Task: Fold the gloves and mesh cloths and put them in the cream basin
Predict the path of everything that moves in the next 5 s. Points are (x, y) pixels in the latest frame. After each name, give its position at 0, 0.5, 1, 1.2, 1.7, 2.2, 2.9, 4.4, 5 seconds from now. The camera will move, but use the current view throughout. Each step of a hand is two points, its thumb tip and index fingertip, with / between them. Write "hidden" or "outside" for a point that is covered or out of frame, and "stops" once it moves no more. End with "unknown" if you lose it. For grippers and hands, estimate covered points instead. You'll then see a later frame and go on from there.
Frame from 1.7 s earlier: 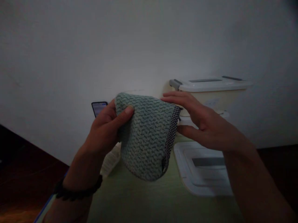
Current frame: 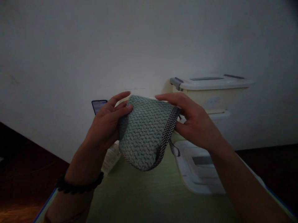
teal woven cloth with checkered trim: (147, 131) (165, 127) (146, 133) (157, 152) (157, 158) (157, 159) (178, 152) (160, 159) (158, 160)
left hand: (133, 107)/(131, 94) (140, 116)/(140, 103) (146, 119)/(147, 120) (157, 133)/(155, 130) (160, 138)/(158, 137) (160, 140)/(159, 138) (158, 158)/(159, 147) (157, 134)/(156, 145) (158, 142)/(160, 147)
right hand: (168, 119)/(156, 100) (174, 108)/(162, 98) (182, 119)/(168, 114) (170, 121)/(161, 115) (162, 144)/(156, 136) (163, 141)/(157, 138) (192, 129)/(186, 129) (171, 147)/(166, 140) (166, 150)/(166, 147)

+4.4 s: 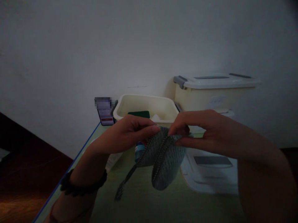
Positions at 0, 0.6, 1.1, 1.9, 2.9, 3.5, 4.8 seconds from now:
teal woven cloth with checkered trim: (163, 156) (160, 158) (168, 163) (157, 128) (169, 144) (164, 166) (162, 156)
left hand: (160, 132)/(159, 142) (161, 140)/(162, 144) (158, 128)/(160, 130) (122, 105)/(122, 104) (122, 123)/(123, 126) (136, 117)/(141, 121) (162, 135)/(161, 127)
right hand: (174, 145)/(169, 138) (169, 148)/(169, 145) (166, 141)/(166, 128) (181, 125)/(181, 124) (205, 140)/(194, 137) (204, 180)/(190, 193) (174, 144)/(167, 138)

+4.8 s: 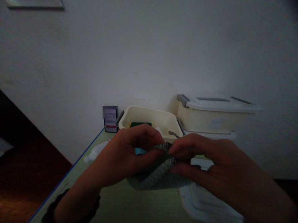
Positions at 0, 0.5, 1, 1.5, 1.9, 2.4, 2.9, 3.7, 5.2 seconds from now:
teal woven cloth with checkered trim: (161, 175) (163, 179) (160, 185) (162, 180) (164, 179) (166, 187) (166, 188) (166, 190) (164, 192)
left hand: (162, 154)/(162, 146) (161, 159)/(167, 150) (159, 161)/(166, 159) (159, 168)/(163, 159) (154, 163)/(162, 161) (153, 174)/(163, 167) (154, 170)/(161, 167) (154, 170)/(161, 165) (158, 175)/(160, 171)
right hand: (173, 165)/(166, 159) (169, 162)/(170, 163) (168, 163)/(171, 164) (173, 165)/(174, 169) (172, 167)/(172, 162) (169, 171)/(171, 175) (171, 170)/(168, 173) (173, 173)/(172, 177) (171, 174)/(171, 180)

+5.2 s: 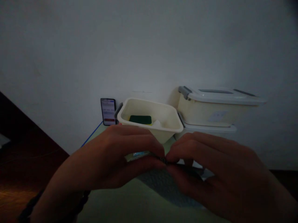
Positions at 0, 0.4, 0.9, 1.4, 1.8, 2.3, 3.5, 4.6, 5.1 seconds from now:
teal woven cloth with checkered trim: (165, 182) (162, 176) (160, 181) (160, 183) (154, 168) (154, 168) (152, 173) (154, 167) (155, 167)
left hand: (160, 166)/(162, 162) (153, 164)/(157, 156) (149, 161)/(156, 155) (153, 163)/(156, 158) (148, 154)/(148, 148) (148, 152)/(146, 149) (145, 156)/(151, 157) (145, 152)/(150, 154) (144, 157)/(150, 157)
right hand: (173, 165)/(173, 170) (168, 163)/(161, 164) (166, 163)/(165, 167) (165, 163)/(162, 164) (168, 159)/(171, 162) (168, 155)/(167, 153) (163, 162)/(165, 162) (165, 157)/(163, 157) (164, 158)/(161, 159)

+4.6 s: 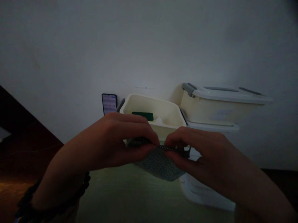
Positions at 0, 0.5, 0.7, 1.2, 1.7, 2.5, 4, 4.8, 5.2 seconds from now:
teal woven cloth with checkered trim: (159, 162) (161, 162) (158, 165) (153, 160) (153, 165) (147, 163) (153, 151) (167, 162) (169, 162)
left hand: (150, 147)/(155, 149) (150, 153)/(155, 153) (148, 150)/(155, 151) (147, 147)/(153, 145) (148, 146)/(161, 150) (149, 142)/(159, 145) (146, 142)/(150, 137) (163, 147)/(163, 144) (164, 148)/(166, 147)
right hand: (170, 153)/(168, 153) (169, 154)/(166, 155) (169, 156)/(168, 156) (175, 156)/(174, 159) (176, 157)/(172, 161) (177, 161)/(173, 163) (178, 156)/(173, 157) (176, 153)/(174, 157) (173, 152)/(169, 154)

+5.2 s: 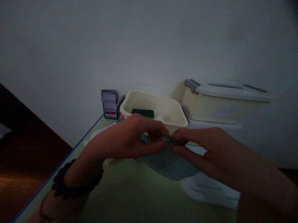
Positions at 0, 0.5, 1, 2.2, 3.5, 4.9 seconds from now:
teal woven cloth with checkered trim: (170, 160) (170, 158) (181, 149) (179, 153) (162, 153) (167, 158)
left hand: (165, 145)/(167, 145) (162, 145)/(165, 144) (165, 148)/(165, 144) (174, 150)/(174, 146) (161, 131)/(160, 128) (158, 152)/(158, 145)
right hand: (174, 149)/(171, 151) (177, 144)/(169, 145) (191, 138)/(186, 136) (188, 150)/(185, 153) (170, 140)/(170, 130) (173, 161)/(168, 150)

